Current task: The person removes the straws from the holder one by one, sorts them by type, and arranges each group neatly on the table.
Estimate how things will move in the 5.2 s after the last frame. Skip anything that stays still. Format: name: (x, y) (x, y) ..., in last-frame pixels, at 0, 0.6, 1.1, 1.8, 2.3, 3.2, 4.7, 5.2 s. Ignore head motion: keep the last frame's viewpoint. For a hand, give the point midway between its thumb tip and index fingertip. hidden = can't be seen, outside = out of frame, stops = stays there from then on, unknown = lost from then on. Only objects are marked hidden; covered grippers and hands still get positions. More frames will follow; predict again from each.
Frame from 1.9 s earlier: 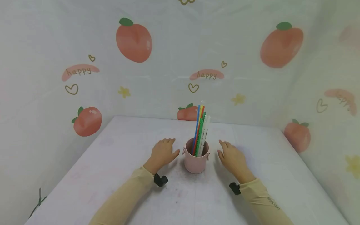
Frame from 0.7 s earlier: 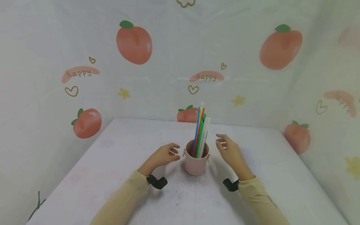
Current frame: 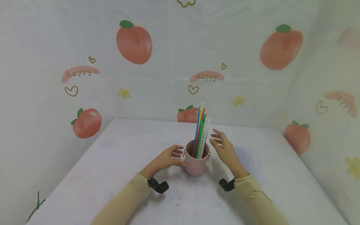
left hand: (183, 157) (184, 158) (185, 160) (186, 162) (187, 164) stops
right hand: (210, 135) (208, 135) (206, 136) (204, 136) (204, 138) (203, 139) (204, 138) (211, 130)

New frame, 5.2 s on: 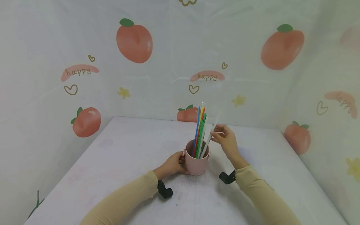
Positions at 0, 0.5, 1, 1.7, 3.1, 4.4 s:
white paper-wrapped straw: (211, 134) (226, 124) (232, 125) (222, 139) (215, 156) (214, 158)
right hand: (211, 130) (231, 115) (237, 114) (224, 127) (213, 146) (212, 149)

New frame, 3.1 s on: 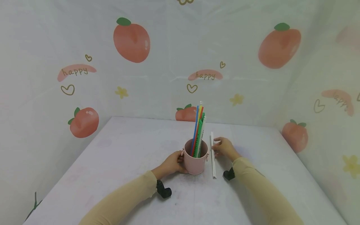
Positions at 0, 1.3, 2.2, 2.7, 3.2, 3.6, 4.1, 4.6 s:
right hand: (212, 146) (211, 148) (211, 148) (211, 148) (210, 148) (211, 147) (213, 139) (214, 127)

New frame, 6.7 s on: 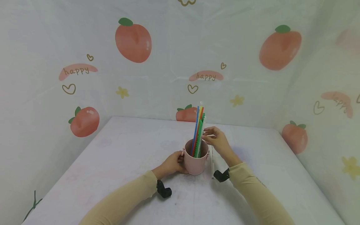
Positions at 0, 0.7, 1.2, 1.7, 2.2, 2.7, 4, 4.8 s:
white paper-wrapped straw: (202, 137) (202, 137) (202, 137) (206, 135) (212, 129) (221, 122) (222, 139) (219, 154)
right hand: (202, 134) (201, 135) (202, 135) (206, 132) (214, 121) (227, 109) (225, 125) (218, 140)

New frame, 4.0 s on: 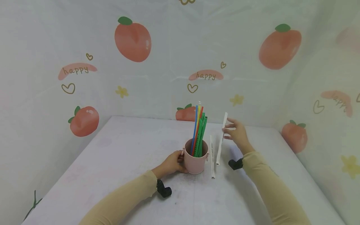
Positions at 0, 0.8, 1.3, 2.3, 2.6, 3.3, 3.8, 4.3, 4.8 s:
white paper-wrapped straw: (222, 139) (218, 153) (217, 156) stops
right hand: (225, 124) (218, 139) (216, 144) stops

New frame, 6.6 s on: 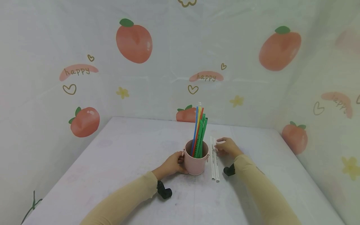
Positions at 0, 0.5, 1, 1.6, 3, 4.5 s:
right hand: (215, 145) (215, 134) (214, 127) (210, 124) (203, 133) (202, 133)

